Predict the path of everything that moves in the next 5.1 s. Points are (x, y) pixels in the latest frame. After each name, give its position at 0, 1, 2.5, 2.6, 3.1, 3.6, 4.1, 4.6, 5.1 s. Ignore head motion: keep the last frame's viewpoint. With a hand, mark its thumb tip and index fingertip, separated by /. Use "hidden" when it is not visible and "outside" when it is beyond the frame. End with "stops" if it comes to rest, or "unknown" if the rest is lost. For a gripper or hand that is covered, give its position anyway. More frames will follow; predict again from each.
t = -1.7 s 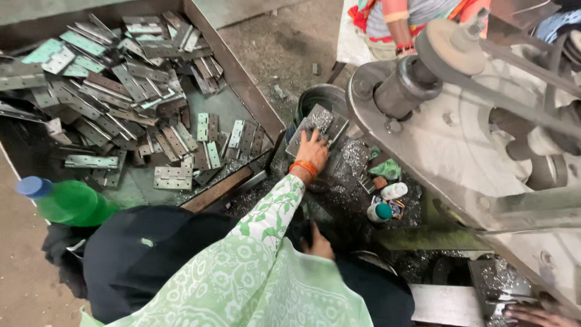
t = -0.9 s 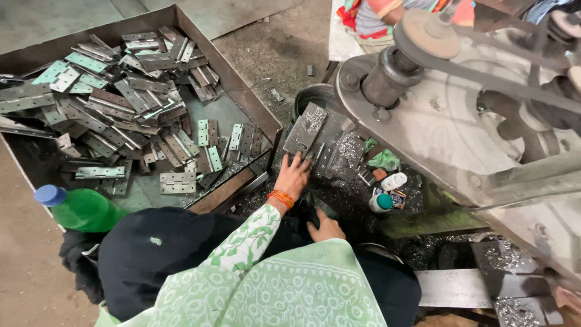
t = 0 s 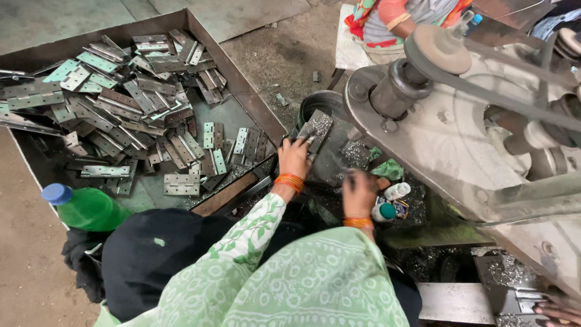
steel butt hinge: (325, 162) (323, 153) (332, 139) (333, 138) (330, 139) (333, 135) (323, 141) (223, 159) (221, 161)
dark metal machine lever: (318, 205) (311, 227) (316, 226) (322, 218) (309, 233) (316, 223) (323, 220) (315, 215) (315, 213)
left hand: (315, 157)/(312, 144) (320, 170)/(319, 164) (326, 158)/(326, 151) (326, 158)/(326, 151) (325, 162)/(325, 155) (327, 157)/(326, 152) (314, 154)/(316, 141) (226, 163)/(226, 161) (218, 145)/(217, 142)
right hand: (346, 179)/(350, 173) (304, 245)/(318, 223) (310, 237)/(322, 219) (312, 233)/(325, 215) (302, 245)/(315, 226) (309, 237)/(320, 219) (314, 235)/(329, 219) (318, 225)/(327, 209) (316, 225)/(324, 208)

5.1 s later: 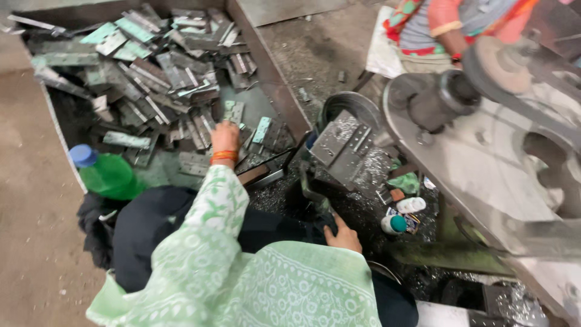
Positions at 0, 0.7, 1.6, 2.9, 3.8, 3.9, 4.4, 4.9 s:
steel butt hinge: (226, 130) (350, 148) (357, 144) (357, 142) (359, 140) (354, 143) (341, 170) (348, 181)
dark metal machine lever: (326, 216) (339, 217) (324, 227) (321, 227) (326, 230) (330, 223) (333, 220) (334, 216)
left hand: (236, 133)/(235, 130) (332, 190)/(339, 181) (341, 170)/(339, 167) (346, 156)/(346, 152) (348, 155)/(348, 149) (344, 162)/(344, 155) (323, 186)/(326, 178) (327, 177)/(329, 168)
right hand: (326, 228)/(336, 212) (324, 228)/(333, 214) (312, 242)/(328, 224) (312, 242)/(326, 226) (317, 239)/(332, 223) (322, 232)/(334, 219) (322, 229)/(332, 220) (364, 195)/(372, 185)

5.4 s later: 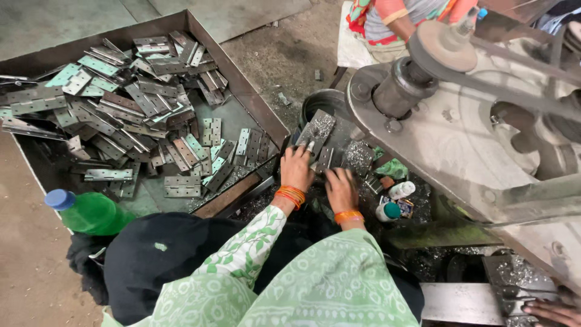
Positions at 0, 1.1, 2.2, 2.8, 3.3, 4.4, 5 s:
steel butt hinge: (325, 160) (328, 151) (336, 140) (341, 133) (340, 127) (230, 153) hidden
dark metal machine lever: (322, 209) (325, 211) (322, 215) (323, 214) (322, 223) (316, 213) (318, 214)
left hand: (314, 165)/(309, 147) (323, 168)/(321, 164) (327, 158)/(325, 156) (329, 156)/(328, 151) (332, 148)/(331, 144) (247, 156)/(248, 145) (232, 161)/(233, 158)
right hand: (329, 183)/(327, 171) (318, 226)/(330, 207) (317, 230)/(327, 211) (318, 228)/(328, 209) (317, 231)/(327, 212) (321, 225)/(329, 208) (320, 225)/(328, 207)

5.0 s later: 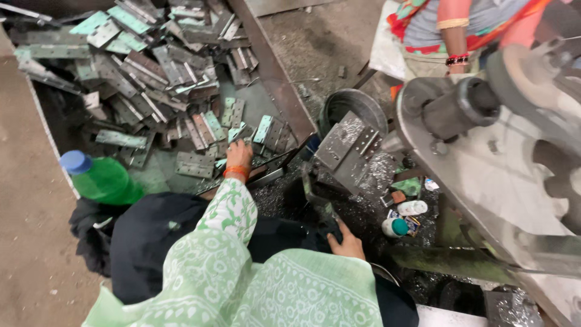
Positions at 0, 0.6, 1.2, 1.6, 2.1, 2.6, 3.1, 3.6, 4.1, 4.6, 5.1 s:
steel butt hinge: (238, 138) (239, 139) (351, 156) (356, 155) (357, 153) (361, 157) (359, 155) (358, 152) (362, 150) stops
dark metal machine lever: (329, 223) (339, 229) (336, 225) (339, 225) (330, 238) (335, 230) (332, 235) (327, 237) (327, 238) (326, 240) (334, 230)
left hand: (246, 151)/(247, 148) (241, 150)/(240, 138) (337, 160)/(348, 150) (339, 179)/(337, 172) (346, 177)/(344, 170) (344, 178)/(347, 168) (345, 175)/(349, 166) (347, 169)/(347, 162) (349, 170)/(352, 161) (350, 169)/(350, 161) (352, 164)/(353, 155)
right hand: (329, 234)/(338, 217) (325, 241)/(336, 222) (324, 238)/(334, 219) (325, 238)/(337, 216) (316, 252)/(332, 230) (324, 245)/(337, 227) (321, 247)/(336, 227) (314, 253)/(331, 227) (316, 250)/(331, 227) (311, 250)/(329, 229) (324, 245)/(337, 225)

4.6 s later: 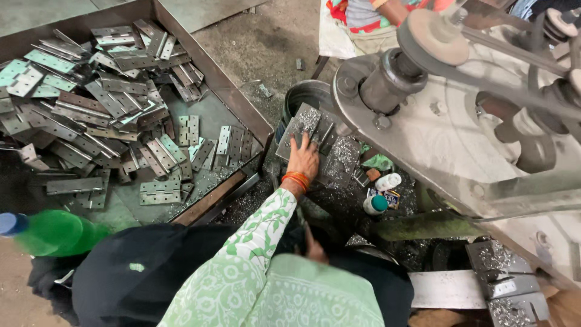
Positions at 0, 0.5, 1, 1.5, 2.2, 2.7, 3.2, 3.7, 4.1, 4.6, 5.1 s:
steel butt hinge: (321, 134) (323, 135) (327, 133) (313, 163) (328, 172) (316, 161) (319, 150) (323, 143) (325, 141) (324, 134) (329, 128)
dark metal machine lever: (303, 233) (312, 221) (305, 231) (309, 216) (312, 210) (312, 210) (306, 232) (310, 225) (312, 225) (305, 232) (302, 233)
left hand: (315, 159)/(314, 150) (316, 154)/(317, 144) (319, 154)/(320, 144) (301, 185)/(299, 180) (306, 169)/(308, 158) (304, 175)/(305, 158) (311, 168)/(310, 162) (313, 161)/(313, 154) (313, 162)/(313, 157) (312, 160)/(315, 150) (322, 151)/(322, 143)
right hand: (294, 245)/(307, 221) (307, 237)/(317, 215) (299, 244)/(311, 219) (305, 228)/(314, 208) (346, 180)/(351, 171) (315, 186)/(317, 174) (298, 244)/(311, 223) (305, 239)/(317, 215) (305, 239)/(317, 214) (299, 244)/(311, 219) (294, 240)/(307, 219)

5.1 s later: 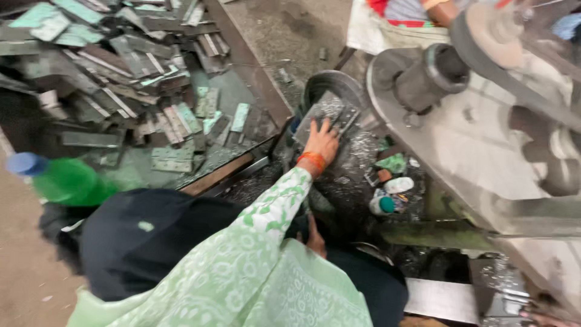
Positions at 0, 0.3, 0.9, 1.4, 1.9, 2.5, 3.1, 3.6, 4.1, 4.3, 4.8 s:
steel butt hinge: (345, 122) (324, 121) hidden hidden hidden hidden hidden hidden hidden hidden hidden
steel butt hinge: hidden hidden hidden (180, 150) (289, 126) (339, 137) (342, 130) (340, 129) (341, 125) stops
dark metal machine lever: (304, 224) (316, 213) (311, 206) (312, 206) (315, 209) (318, 209) (308, 221) (304, 224) stops
left hand: (334, 144)/(335, 137) (320, 141)/(323, 128) (181, 145)/(155, 144) (185, 147)/(171, 140) (280, 145)/(293, 127) (318, 169)/(318, 158) (320, 163)/(321, 157) (323, 155)/(325, 148) (329, 145)/(329, 140) (327, 149)/(327, 143) (331, 141)/(334, 130)
right hand: (295, 230)/(310, 211) (313, 224)/(325, 205) (313, 220)/(323, 200) (310, 218)/(320, 199) (309, 222)/(319, 202) (311, 221)/(322, 201) (300, 236)/(316, 213) stops

